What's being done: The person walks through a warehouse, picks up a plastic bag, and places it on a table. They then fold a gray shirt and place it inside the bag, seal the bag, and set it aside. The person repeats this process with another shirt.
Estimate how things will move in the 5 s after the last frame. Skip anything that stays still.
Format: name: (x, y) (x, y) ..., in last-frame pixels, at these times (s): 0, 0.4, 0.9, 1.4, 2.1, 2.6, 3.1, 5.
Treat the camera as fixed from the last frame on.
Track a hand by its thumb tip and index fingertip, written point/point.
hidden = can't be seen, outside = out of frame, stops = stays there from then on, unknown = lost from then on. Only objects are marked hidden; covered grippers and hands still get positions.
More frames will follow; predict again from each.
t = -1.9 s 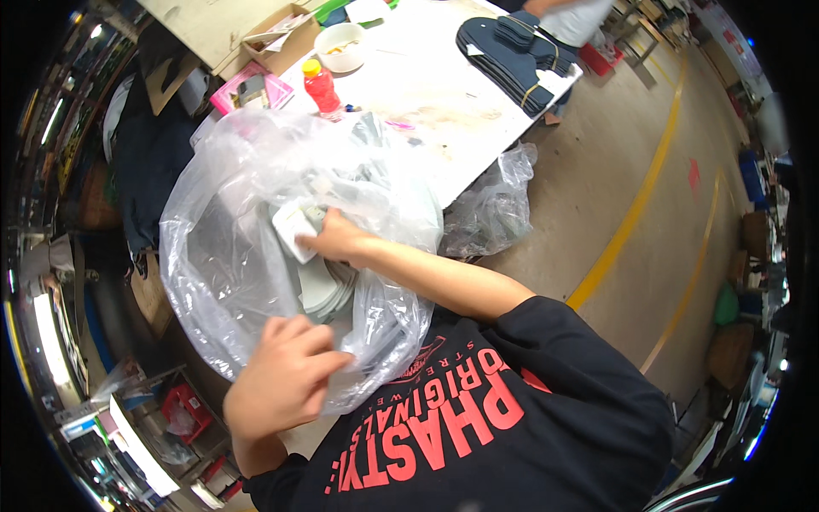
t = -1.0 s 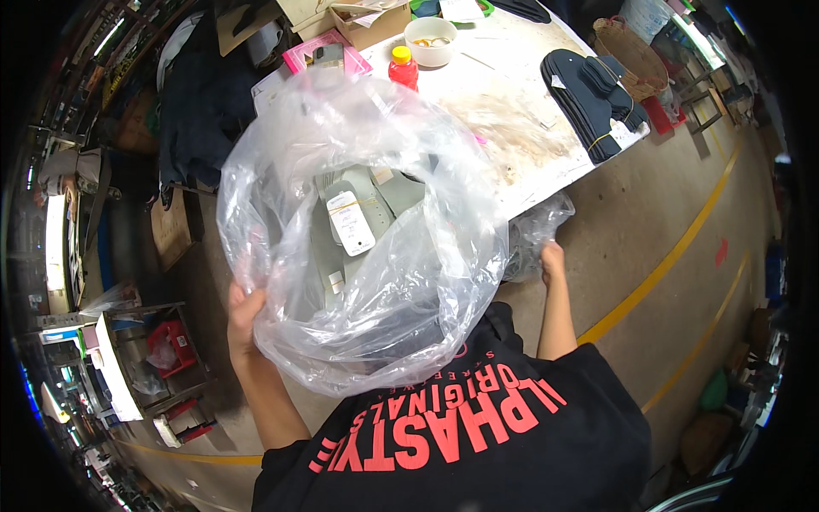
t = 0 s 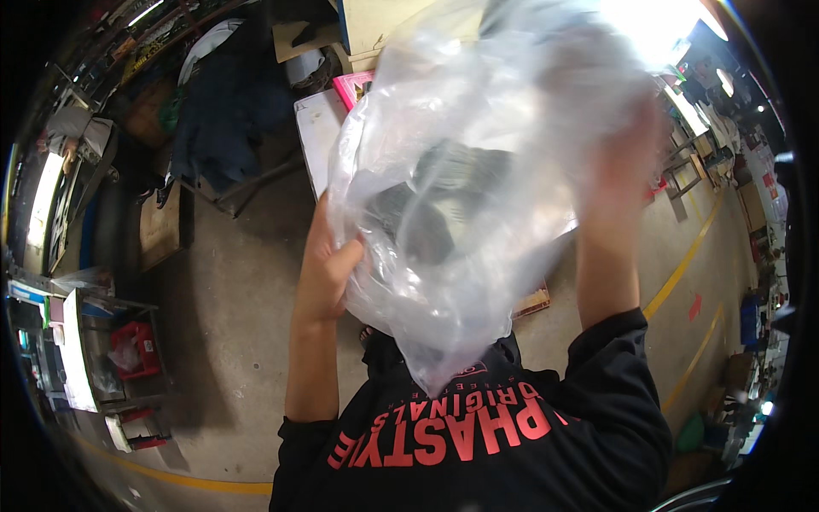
large clear plastic bag: (409, 218) (402, 231) (454, 210) (436, 215) (399, 207) (401, 241) (433, 260) (600, 384)
smaller clear bag with gray pieces: (512, 166) (504, 139) hidden hidden hidden hidden hidden hidden
left hand: (358, 248)/(352, 183) (299, 222)/(278, 149) (453, 228)/(402, 139) (400, 191)/(369, 141) (414, 136)/(344, 63) (357, 245)/(343, 228) (412, 300)/(414, 288) (565, 270)/(558, 273)
right hand: (607, 61)/(577, 48) (595, 90)/(572, 86) (503, 177)/(489, 143) (550, 196)/(547, 189) (407, 236)/(420, 142) (401, 250)/(399, 218) (415, 326)/(413, 300) (590, 388)/(590, 385)

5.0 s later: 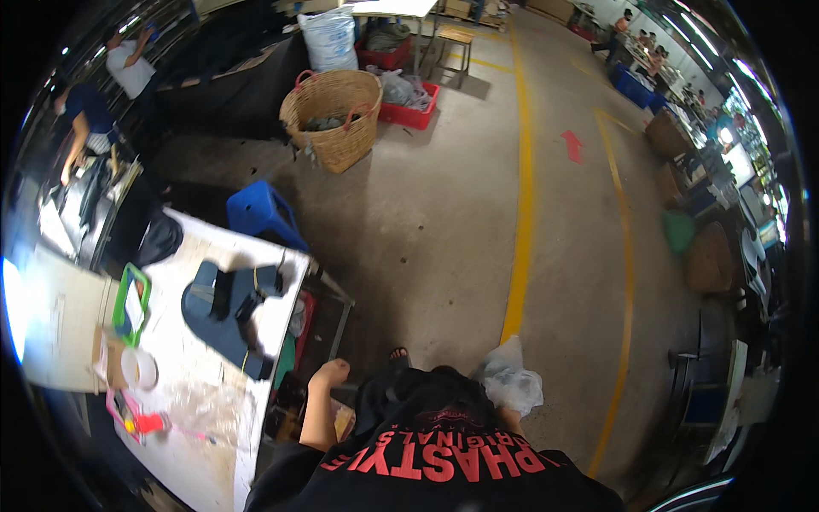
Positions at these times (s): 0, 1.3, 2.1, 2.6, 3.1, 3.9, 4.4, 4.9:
large clear plastic bag: (511, 379) (491, 145) (421, 83) stops
left hand: (346, 369)/(346, 372) (356, 122)/(357, 129) (381, 103)/(383, 114) (393, 102)/(395, 110) (432, 155)/(431, 160) (483, 216)/(478, 218) (502, 293)/(497, 293) (498, 432)/(496, 428)
right hand: (489, 413)/(492, 404) (492, 141)/(497, 147) (426, 71)/(430, 74) (421, 85)/(422, 91) (413, 106)/(417, 110) (339, 221)/(344, 223) (250, 419)/(239, 425) (207, 427)/(197, 421)

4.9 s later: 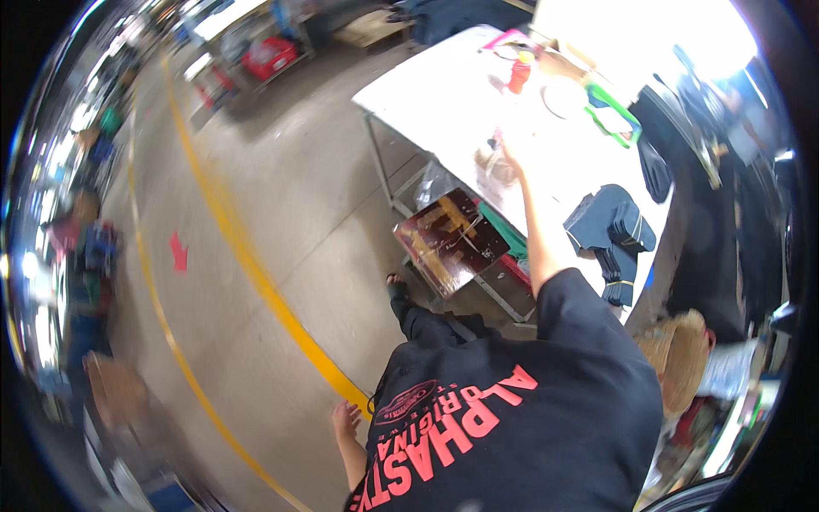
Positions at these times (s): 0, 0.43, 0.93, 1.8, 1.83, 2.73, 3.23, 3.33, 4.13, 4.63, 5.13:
crumpled clear plastic bag: (496, 163) (483, 164) (376, 202) (298, 313) (297, 314) (308, 227) (305, 176) (306, 175) (289, 179) (299, 162) (300, 194)
pink pen: hidden hidden (339, 151) hidden hidden hidden (301, 149) (304, 152) (311, 161) (302, 153) (299, 170)
clear plastic bag with white labels: (435, 183) (435, 183) (435, 183) (435, 183) (435, 183) (435, 183) (435, 183) (435, 183) (435, 183) (447, 179) (401, 154)
small dark tool: hidden hidden hidden (560, 189) (558, 187) (366, 186) hidden hidden hidden hidden hidden
left hand: (343, 402)/(345, 399) (302, 297)/(308, 300) (349, 167)/(364, 174) (298, 306)/(299, 309) (300, 309)/(301, 312) (300, 219)/(305, 222) (295, 161)/(295, 168) (295, 163)/(295, 169) (298, 163)/(298, 161) (304, 151)/(298, 156) (298, 172)/(298, 175)
right hand: (501, 143)/(508, 134) (488, 142)/(497, 138) (355, 184)/(365, 183) (557, 196)/(566, 198) (556, 193)/(565, 194) (357, 186)/(364, 191) (362, 176)/(366, 183) (357, 171)/(359, 175) (388, 162)/(399, 180) (430, 186)/(434, 194) (371, 167)/(373, 172)

